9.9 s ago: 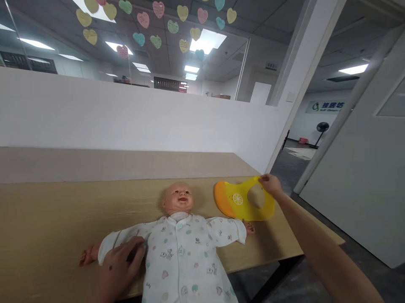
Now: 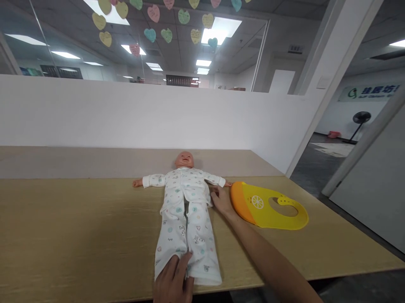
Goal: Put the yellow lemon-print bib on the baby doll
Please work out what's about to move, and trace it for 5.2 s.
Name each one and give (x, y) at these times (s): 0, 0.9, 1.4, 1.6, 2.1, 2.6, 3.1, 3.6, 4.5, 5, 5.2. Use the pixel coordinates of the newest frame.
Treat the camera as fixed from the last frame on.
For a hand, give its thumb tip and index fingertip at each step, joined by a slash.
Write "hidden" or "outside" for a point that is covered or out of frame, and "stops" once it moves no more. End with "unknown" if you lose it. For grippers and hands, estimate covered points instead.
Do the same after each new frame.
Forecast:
left hand: (184, 272)/(190, 255) (158, 252)/(160, 242) (151, 185)/(156, 180) (148, 182)/(151, 178) (156, 184)/(157, 175) (158, 177)/(158, 175) (151, 175)/(151, 175) (148, 183)/(146, 177) (147, 186)/(147, 182) (155, 203)/(156, 200) (155, 202)/(156, 202)
right hand: (213, 194)/(210, 189) (214, 191)/(213, 187) (214, 192)/(212, 188) (213, 192)/(212, 190) (211, 187)/(210, 178) (211, 180)/(208, 177) (211, 181)/(209, 179) (212, 180)/(211, 177) (214, 182)/(214, 177) (223, 212)/(218, 200) (282, 211)/(280, 204)

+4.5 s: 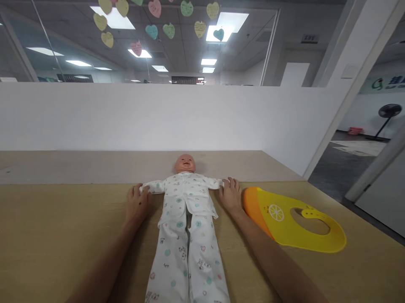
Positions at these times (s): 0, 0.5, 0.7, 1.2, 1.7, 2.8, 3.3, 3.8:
yellow lemon-print bib: (281, 217) (281, 217) (281, 217) (281, 217) (281, 219) (232, 253) (189, 196) (186, 187)
baby doll in white pajamas: (187, 200) (183, 219) stops
left hand: (149, 194)/(149, 189) (157, 214)/(159, 210) (157, 213)/(159, 212) (157, 213)/(160, 213) (159, 213)/(160, 213) (154, 262)/(170, 242) (161, 180)/(168, 182) (171, 176)/(175, 171)
right hand: (223, 189)/(223, 183) (235, 228)/(228, 212) (310, 230)/(307, 220) (349, 255)/(353, 253) (302, 226)/(306, 222) (277, 197)/(251, 171) (219, 147)/(207, 149) (200, 156)/(200, 158)

